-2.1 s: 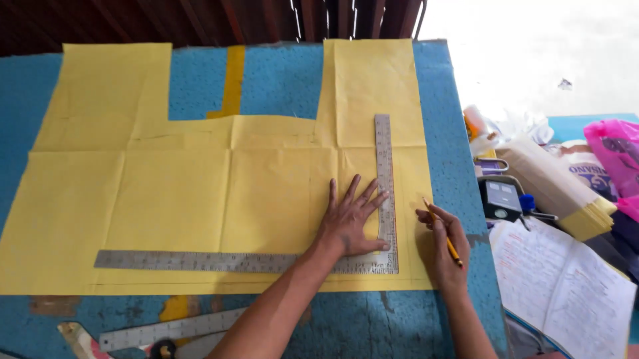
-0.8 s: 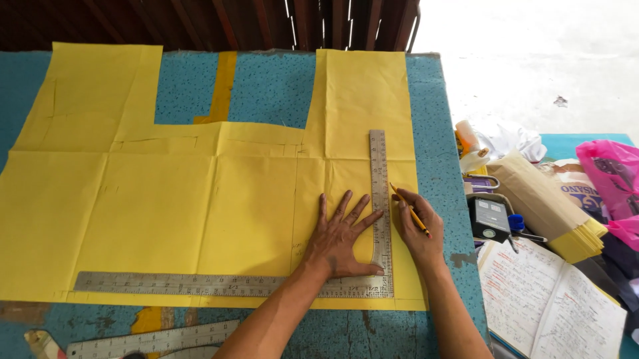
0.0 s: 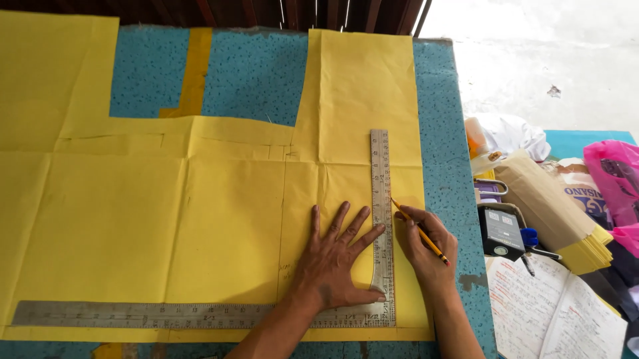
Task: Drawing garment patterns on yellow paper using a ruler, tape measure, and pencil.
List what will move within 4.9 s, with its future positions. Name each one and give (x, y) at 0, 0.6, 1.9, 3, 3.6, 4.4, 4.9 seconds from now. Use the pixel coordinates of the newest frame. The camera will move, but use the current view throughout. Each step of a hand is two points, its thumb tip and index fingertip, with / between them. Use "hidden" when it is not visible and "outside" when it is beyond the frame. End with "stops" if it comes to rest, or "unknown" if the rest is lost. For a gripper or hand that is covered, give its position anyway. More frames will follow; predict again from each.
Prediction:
metal L-square ruler: (383, 276) (384, 274) (384, 273) (176, 256) (157, 261) (166, 266) (164, 269)
yellow pencil: (420, 231) (420, 232) (427, 217) (302, 272) (205, 230) stops
left hand: (384, 295)/(386, 221) (386, 295)/(386, 221) (384, 294)/(387, 222) (171, 280)/(180, 206) (149, 286)/(165, 210) (160, 293)/(176, 218) (155, 293)/(175, 220)
right hand: (410, 217)/(400, 209) (404, 219)/(397, 209) (413, 210)/(401, 206) (293, 254)/(295, 241) (195, 228)/(200, 208) stops

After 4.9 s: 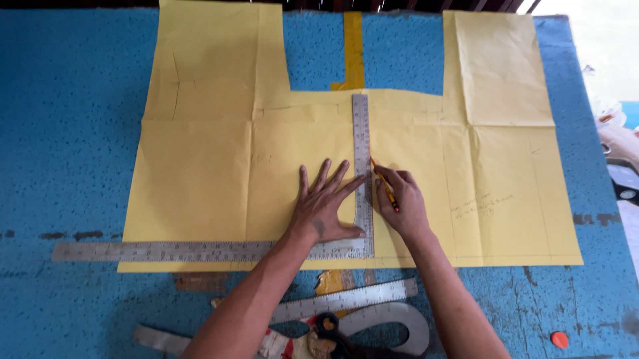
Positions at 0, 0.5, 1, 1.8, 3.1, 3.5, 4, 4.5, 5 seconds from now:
yellow pencil: (385, 184) (376, 150) (511, 252) (523, 239) (544, 244) stops
left hand: (363, 234)/(365, 176) (363, 236)/(364, 178) (364, 231)/(362, 178) (364, 221)/(362, 179) (363, 220)/(363, 177) (363, 219)/(362, 176) (364, 217)/(361, 174) stops
right hand: (377, 180)/(374, 166) (369, 154)/(369, 136) (498, 246)/(490, 227) (504, 224)/(498, 217) (526, 224)/(518, 217) stops

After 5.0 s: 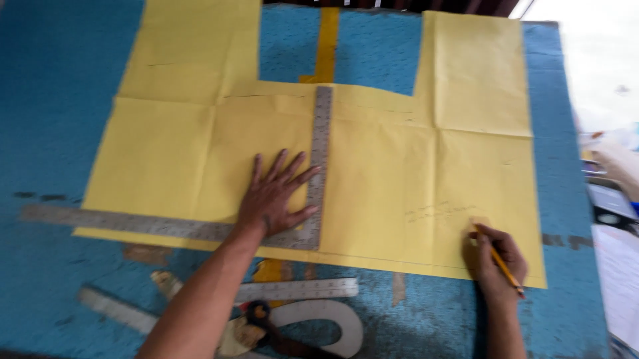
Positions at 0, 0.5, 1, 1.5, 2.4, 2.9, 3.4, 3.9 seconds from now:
yellow pencil: (498, 259) (500, 258) (503, 258) (401, 196) (336, 160) (335, 161) (346, 152) (351, 139)
right hand: (482, 235)/(479, 228) (483, 231)/(480, 227) (487, 230)/(485, 226) (382, 183)/(386, 170) (328, 150)/(326, 133) (325, 150)/(324, 135) (337, 144)/(338, 132) (342, 131)/(339, 123)

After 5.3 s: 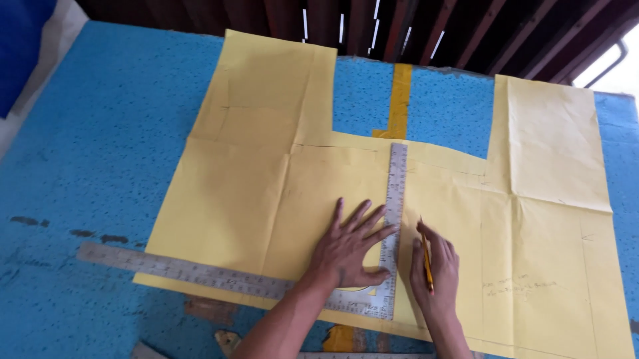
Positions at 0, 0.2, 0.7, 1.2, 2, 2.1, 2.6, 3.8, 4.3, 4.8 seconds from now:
metal L-square ruler: (387, 268) (388, 267) (292, 251) (281, 253) (282, 255) (279, 253) (273, 254) (276, 258) (276, 259) (264, 256)
yellow pencil: (426, 257) (433, 278) (436, 285) (557, 334) (384, 278) (339, 251) (312, 227) (313, 226) (311, 211) (307, 277)
left hand: (388, 274)/(397, 224) (390, 280)/(396, 223) (292, 264)/(306, 209) (280, 264)/(290, 212) (279, 271)/(295, 212) (279, 271)/(292, 210) (272, 269)/(287, 208) (275, 278)/(288, 214) (274, 277)/(288, 216) (262, 275)/(277, 212)
right hand: (418, 241)/(419, 225) (424, 271)/(434, 250) (430, 273)/(442, 256) (550, 311)/(547, 301) (374, 257)/(377, 248) (328, 243)/(334, 228) (305, 218)/(303, 206) (306, 217)/(304, 204) (300, 211)/(300, 193) (296, 269)/(300, 256)

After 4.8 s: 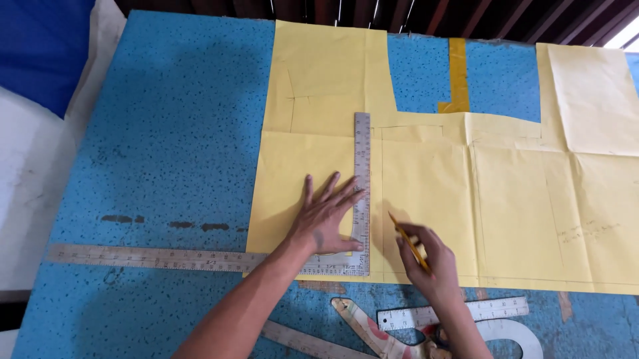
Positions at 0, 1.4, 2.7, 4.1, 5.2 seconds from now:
yellow pencil: (411, 245) (381, 176) (374, 202) (375, 155) (374, 195)
right hand: (398, 240)/(398, 228) (375, 173)/(374, 159) (367, 199)/(370, 183) (367, 156)/(367, 143) (367, 196)/(365, 183)

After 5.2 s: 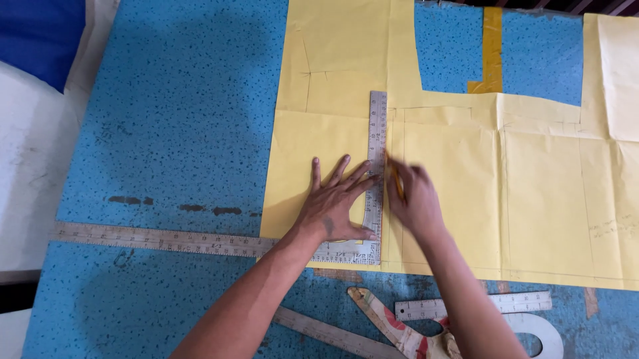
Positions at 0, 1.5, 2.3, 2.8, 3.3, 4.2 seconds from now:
metal L-square ruler: (373, 218) (390, 215) stops
yellow pencil: (396, 177) (429, 183) (426, 141) stops
left hand: (375, 236)/(378, 173) (398, 231)/(396, 171) (397, 224)/(398, 169) stops
right hand: (389, 178)/(386, 164) (415, 173)/(414, 159) (417, 131)/(412, 123) stops

